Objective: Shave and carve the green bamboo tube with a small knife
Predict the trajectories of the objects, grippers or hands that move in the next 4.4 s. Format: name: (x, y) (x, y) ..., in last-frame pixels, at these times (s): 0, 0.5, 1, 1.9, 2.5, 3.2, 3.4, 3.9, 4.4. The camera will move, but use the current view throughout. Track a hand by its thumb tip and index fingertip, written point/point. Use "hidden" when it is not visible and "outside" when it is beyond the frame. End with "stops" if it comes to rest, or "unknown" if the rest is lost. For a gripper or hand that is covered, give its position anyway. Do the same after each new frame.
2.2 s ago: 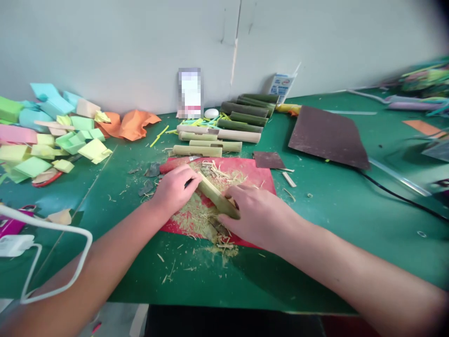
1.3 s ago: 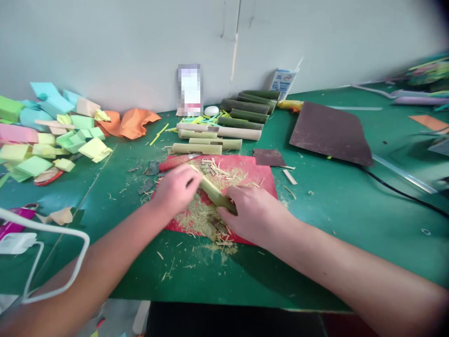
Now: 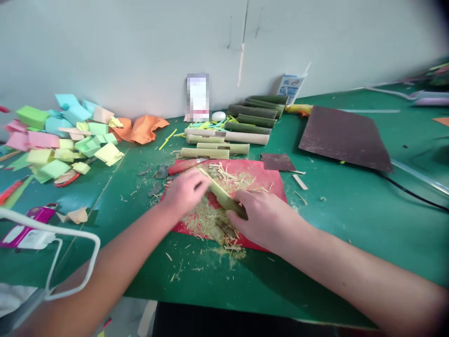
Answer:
small dark folded sandpaper piece: (198, 185) (209, 204) (206, 202) (211, 204) (196, 174) (189, 179) (189, 179) (189, 180) (200, 175)
left hand: (208, 183)/(208, 187) (214, 191)/(214, 193) (212, 187)/(211, 190) (217, 193)/(218, 194) (194, 169)/(198, 177) (200, 177)/(203, 172) (199, 177)/(205, 173) (199, 176)/(204, 173) (202, 185)/(208, 178)

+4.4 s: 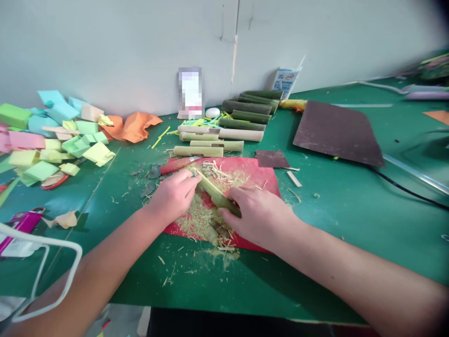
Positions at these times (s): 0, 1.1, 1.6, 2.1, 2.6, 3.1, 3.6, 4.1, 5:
small dark folded sandpaper piece: (193, 174) (189, 171) (190, 171) (190, 171) (191, 171) (208, 188) (189, 184) (192, 174) (185, 181)
left hand: (195, 184)/(202, 176) (191, 177)/(198, 173) (200, 188)/(210, 183) (202, 189)/(211, 184) (199, 187)/(206, 182) (210, 196)/(220, 192) (200, 184)/(201, 175) (190, 174)/(195, 173) (194, 182)/(196, 172)

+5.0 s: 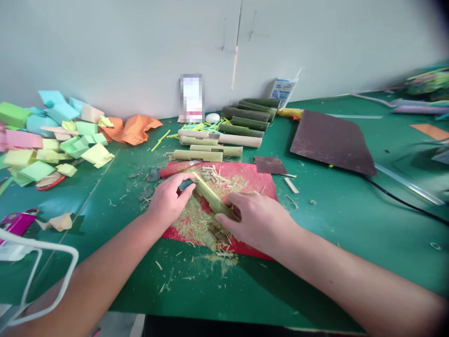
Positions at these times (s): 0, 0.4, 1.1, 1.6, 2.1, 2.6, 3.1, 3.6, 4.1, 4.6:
small dark folded sandpaper piece: (185, 185) (184, 190) (201, 208) (195, 200) (189, 191) (184, 184) (195, 199) (197, 204) (199, 205) (192, 194)
left hand: (193, 186)/(196, 176) (199, 190)/(203, 188) (205, 194)/(208, 197) (204, 193)/(208, 194) (204, 192)/(207, 193) (201, 189)/(203, 191) (206, 194)/(209, 195) (206, 194)/(210, 193) (205, 195)/(211, 193) (203, 192)/(207, 191)

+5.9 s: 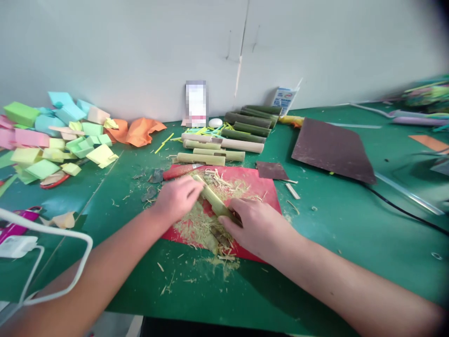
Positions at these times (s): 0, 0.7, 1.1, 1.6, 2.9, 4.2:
small dark folded sandpaper piece: (192, 192) (192, 194) (205, 215) (192, 192) (205, 217) (193, 194)
left hand: (205, 193)/(207, 194) (203, 191)/(206, 190) (207, 200)/(212, 195) (204, 192)/(206, 194) (210, 203)/(213, 203) (202, 192)/(206, 190)

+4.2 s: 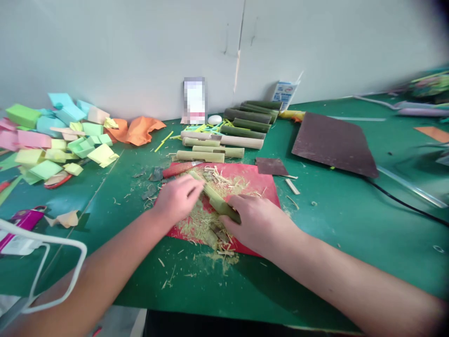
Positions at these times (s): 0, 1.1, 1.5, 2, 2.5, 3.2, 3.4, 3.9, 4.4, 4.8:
small dark folded sandpaper piece: (192, 191) (187, 187) (183, 186) (190, 196) (199, 212) (187, 191) (199, 212) (189, 202) (181, 185) (196, 205)
left hand: (201, 188)/(205, 187) (200, 189)/(203, 189) (198, 187)/(201, 186) (202, 193)/(206, 189) (203, 198)/(209, 192) (198, 189)/(202, 187) (202, 196)/(207, 194) (201, 195)/(206, 190) (199, 189)/(202, 188) (205, 196)/(208, 193)

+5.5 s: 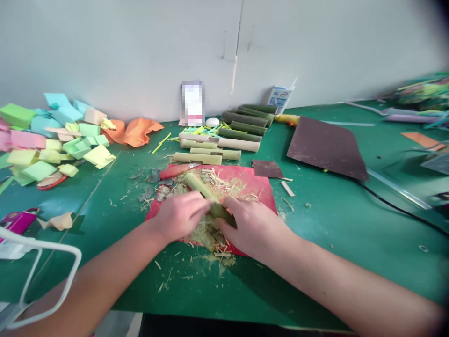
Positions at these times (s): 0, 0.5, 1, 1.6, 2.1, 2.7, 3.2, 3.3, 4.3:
small dark folded sandpaper piece: (196, 213) (190, 205) (176, 183) (190, 204) (182, 187) (182, 186) (202, 221) (201, 219) (180, 188)
left hand: (203, 200)/(209, 196) (200, 197)/(205, 192) (194, 186)/(196, 186) (200, 194)/(204, 191) (199, 190)/(202, 189) (200, 191)/(202, 190) (204, 204)/(211, 198) (201, 197)/(206, 193) (189, 181)/(193, 178)

